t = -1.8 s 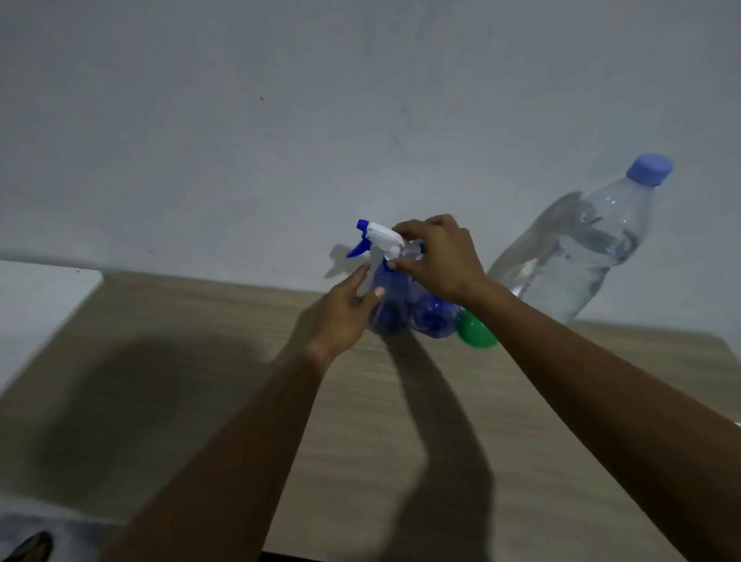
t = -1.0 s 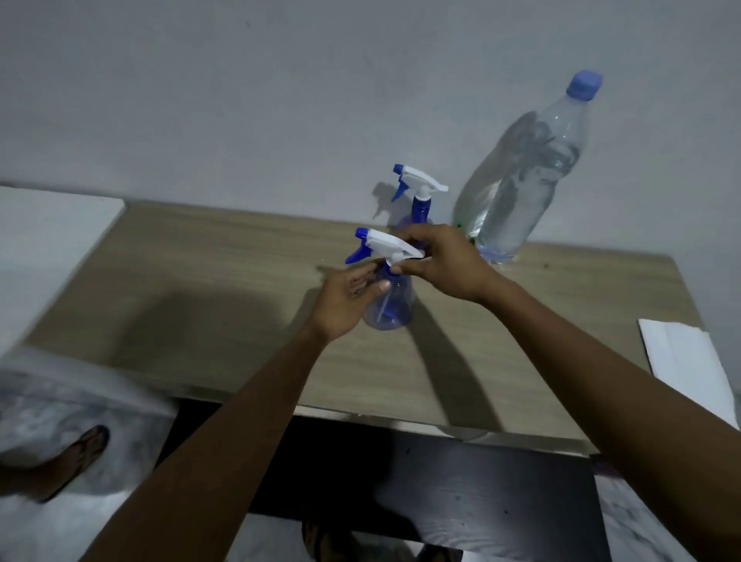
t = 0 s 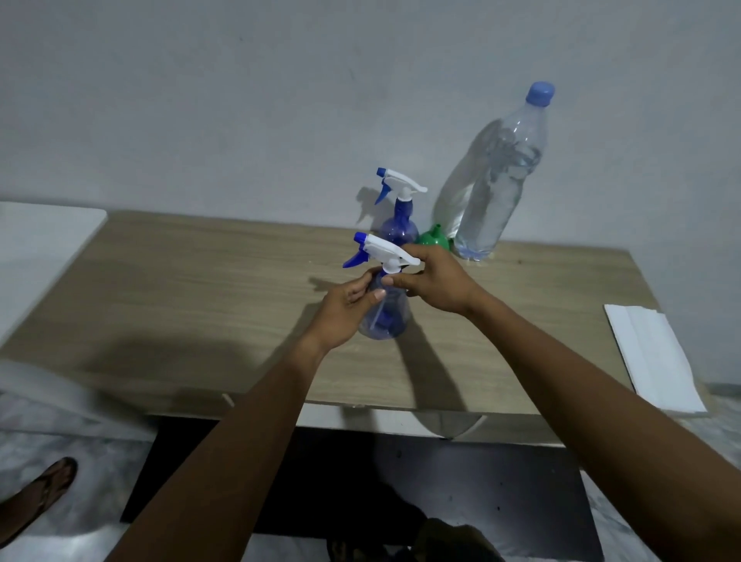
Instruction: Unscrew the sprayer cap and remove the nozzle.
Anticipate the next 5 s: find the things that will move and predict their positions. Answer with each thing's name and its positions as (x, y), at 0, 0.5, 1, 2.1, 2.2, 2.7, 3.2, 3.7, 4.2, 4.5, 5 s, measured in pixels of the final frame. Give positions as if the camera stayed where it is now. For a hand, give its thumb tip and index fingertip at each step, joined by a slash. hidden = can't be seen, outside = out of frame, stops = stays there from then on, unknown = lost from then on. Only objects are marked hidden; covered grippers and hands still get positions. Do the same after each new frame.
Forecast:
translucent blue spray bottle body: (384, 312) (382, 309) (384, 310) (382, 311) (382, 312) (382, 312) (382, 312) (383, 310) (379, 304) (380, 303) (358, 308)
white and blue trigger spray nozzle: (386, 253) (384, 248) (382, 248) (383, 249) (383, 249) (381, 250) (384, 246) (385, 245) (424, 118) (452, 82) (365, 255)
right hand: (382, 279)/(383, 267) (388, 275)/(382, 261) (377, 272)/(385, 266) (391, 277)/(382, 263) (392, 278)/(384, 268) (381, 275)/(381, 255) (385, 278)/(386, 262) (392, 271)/(384, 263) (423, 171)/(418, 156) (445, 132)/(442, 119) (372, 273)/(373, 265)

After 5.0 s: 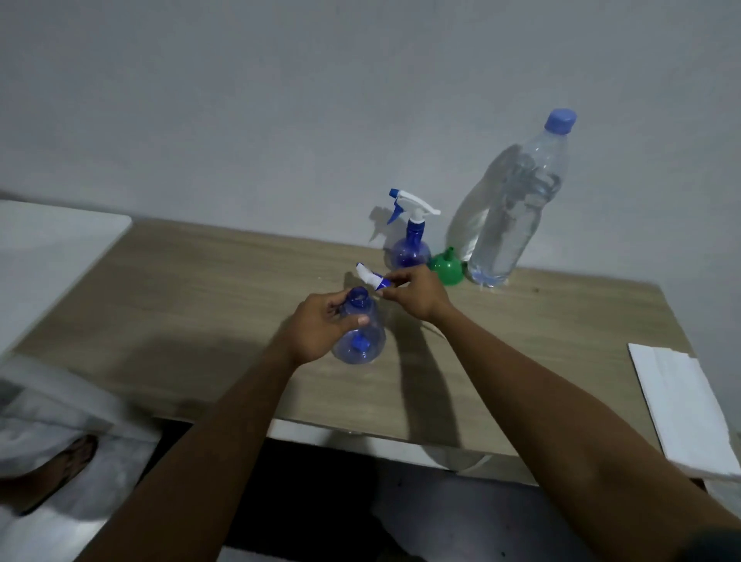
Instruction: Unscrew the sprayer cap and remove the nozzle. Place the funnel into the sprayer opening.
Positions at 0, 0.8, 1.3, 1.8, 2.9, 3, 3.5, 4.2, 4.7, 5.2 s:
translucent blue spray bottle body: (359, 331) (354, 317) (353, 319) (350, 325) (346, 327) (345, 328) (346, 329) (344, 331) (355, 331) (388, 316)
green plastic funnel: (446, 268) (442, 261) (440, 271) (421, 264) (362, 250) (362, 252) (355, 259) (354, 269) stops
left hand: (368, 320)/(368, 297) (358, 316)/(364, 288) (357, 317)/(363, 290) (358, 313)/(361, 285) (355, 311)/(359, 290) (355, 312)/(359, 288) (357, 310)/(361, 290) (362, 310)/(363, 292) (370, 309)/(347, 280) (499, 288)/(484, 266)
right hand: (378, 295)/(380, 286) (441, 258)/(455, 260) (448, 262)/(452, 258) (434, 288)/(443, 290) (369, 275)/(375, 273) (370, 273)/(377, 272) (362, 284)/(369, 274) (362, 296)/(374, 245) (394, 297)/(415, 246) (506, 234)/(524, 193)

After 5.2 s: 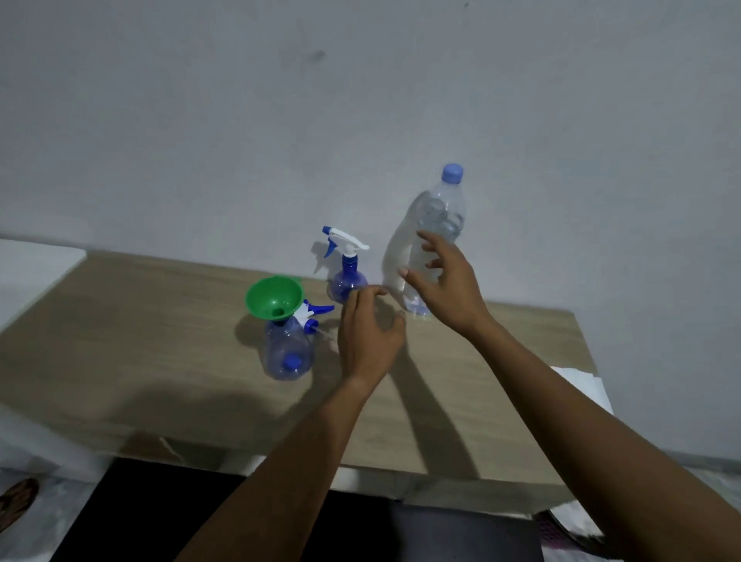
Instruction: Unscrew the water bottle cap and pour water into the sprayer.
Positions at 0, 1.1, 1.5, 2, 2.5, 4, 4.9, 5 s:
large clear water bottle: (432, 243) (424, 315) (419, 315) (418, 315) (418, 315) (417, 316) (416, 311) (415, 307)
light blue bottle cap: (453, 173) (451, 229) (440, 233) (439, 233) (440, 233) (438, 235) (474, 281) (464, 315)
left hand: (400, 315)/(387, 295) (443, 291)/(433, 244) (445, 285)/(428, 243) (439, 282)/(425, 240) (439, 283)/(430, 247) (436, 285)/(424, 244) stops
right hand: (402, 268)/(420, 232) (437, 236)/(444, 227) (423, 237)/(429, 235) (431, 237)/(426, 238) (425, 241)/(436, 238) (425, 248)/(435, 226) (465, 287)/(467, 277) (453, 323)/(456, 312)

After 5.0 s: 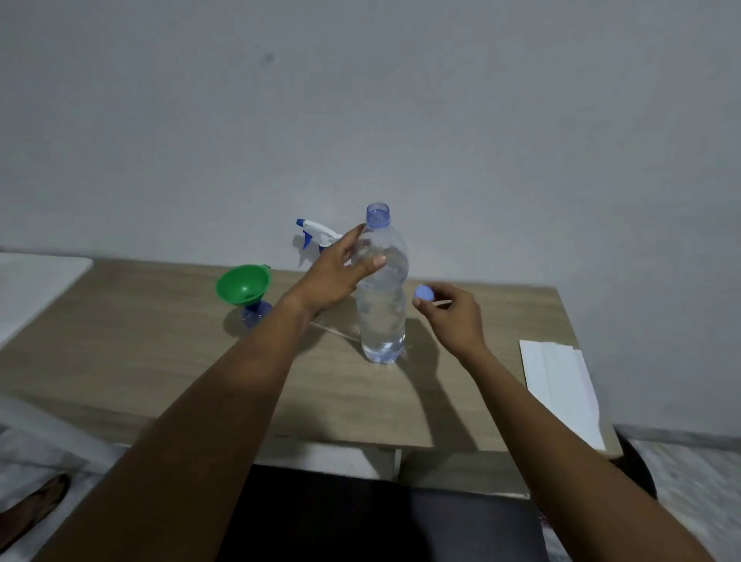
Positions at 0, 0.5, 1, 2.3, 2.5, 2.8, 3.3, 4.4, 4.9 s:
translucent blue spray bottle body: (256, 314) (256, 314) (256, 314) (249, 340) (248, 343) stops
large clear water bottle: (381, 290) (381, 291) (382, 290) (312, 304) (307, 304) (305, 309) (335, 343) (339, 350) (343, 351)
light blue bottle cap: (425, 293) (420, 372) (407, 366) stops
left hand: (384, 258)/(374, 226) (386, 261)/(372, 226) (376, 265)/(360, 241) (265, 330)/(261, 311) stops
right hand: (415, 302)/(420, 292) (415, 379)/(422, 365) (374, 321)/(419, 267) (280, 306)/(334, 263) (283, 303)/(322, 268) (286, 306)/(308, 263) (301, 339)/(302, 299) (300, 349)/(302, 316) (302, 349)/(303, 317)

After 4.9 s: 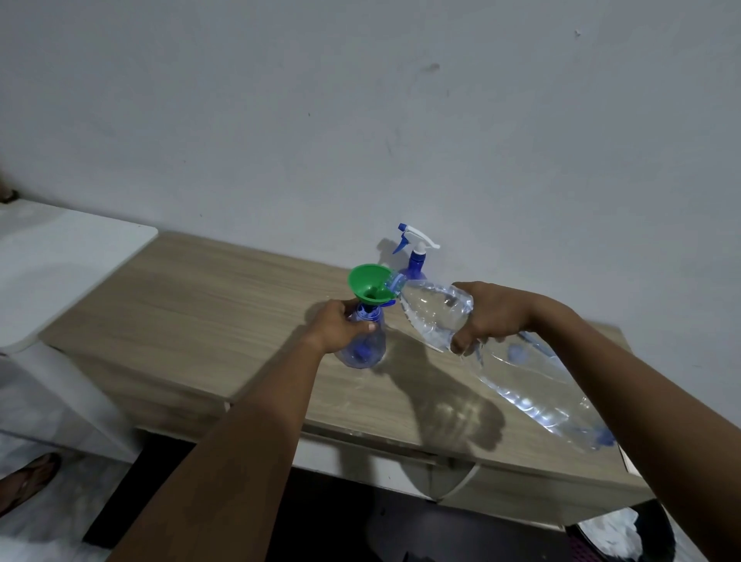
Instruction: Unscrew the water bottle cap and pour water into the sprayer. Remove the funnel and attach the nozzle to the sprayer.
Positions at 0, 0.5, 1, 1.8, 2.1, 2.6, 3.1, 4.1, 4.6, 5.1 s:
translucent blue spray bottle body: (362, 341) (362, 340) (363, 341) (364, 341) (365, 340) (369, 338) (370, 340) (361, 340) (346, 327) (345, 324)
green plastic funnel: (373, 284) (373, 284) (373, 284) (373, 284) (373, 284) (373, 284) (373, 284) (410, 265) (386, 354) (393, 355)
large clear water bottle: (499, 358) (502, 359) (503, 360) (493, 359) (478, 325) (489, 305) (493, 292) stops
left hand: (374, 328)/(369, 310) (375, 329)/(368, 312) (376, 329)/(368, 311) (374, 329)/(369, 311) (374, 329)/(369, 311) (371, 331)/(371, 315) (371, 333)/(375, 316) (361, 338)/(364, 312) (346, 328)/(348, 301) (346, 325)/(347, 297)
right hand: (454, 351)/(447, 319) (456, 351)/(448, 319) (458, 353)/(450, 322) (454, 350)/(445, 315) (455, 319)/(468, 278) (467, 295)/(518, 272) (474, 311)/(520, 308) (403, 287)/(432, 263) (381, 361)/(390, 336) (390, 327)/(410, 315)

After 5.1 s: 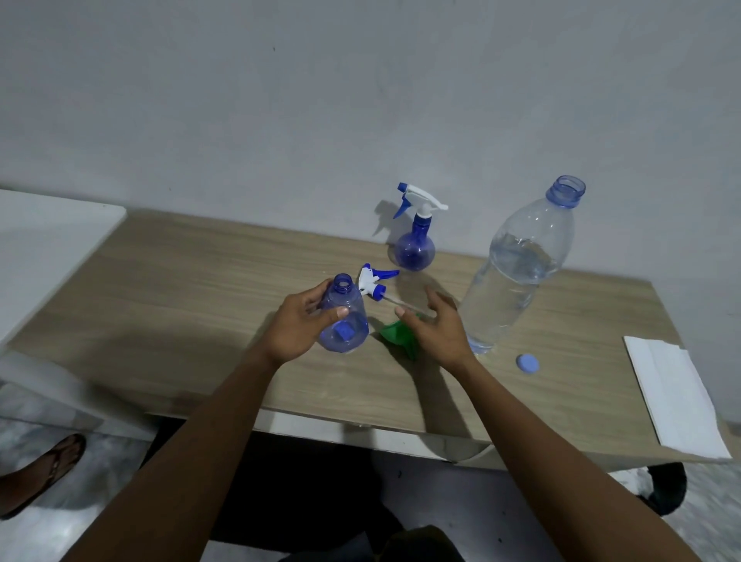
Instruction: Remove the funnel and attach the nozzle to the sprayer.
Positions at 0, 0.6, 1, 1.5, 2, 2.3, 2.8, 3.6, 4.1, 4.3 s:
white and blue trigger spray nozzle: (370, 279) (363, 274) (352, 173) (343, 144) (332, 249) (333, 256) (339, 257) stops
right hand: (395, 309)/(418, 290) (367, 293)/(374, 290) (369, 215)/(367, 202) (364, 195)/(355, 170) (346, 275)/(337, 264) (344, 283)/(339, 269) (336, 293)/(344, 279) (343, 283)/(338, 275) (330, 291)/(353, 279) (352, 293)/(354, 277)

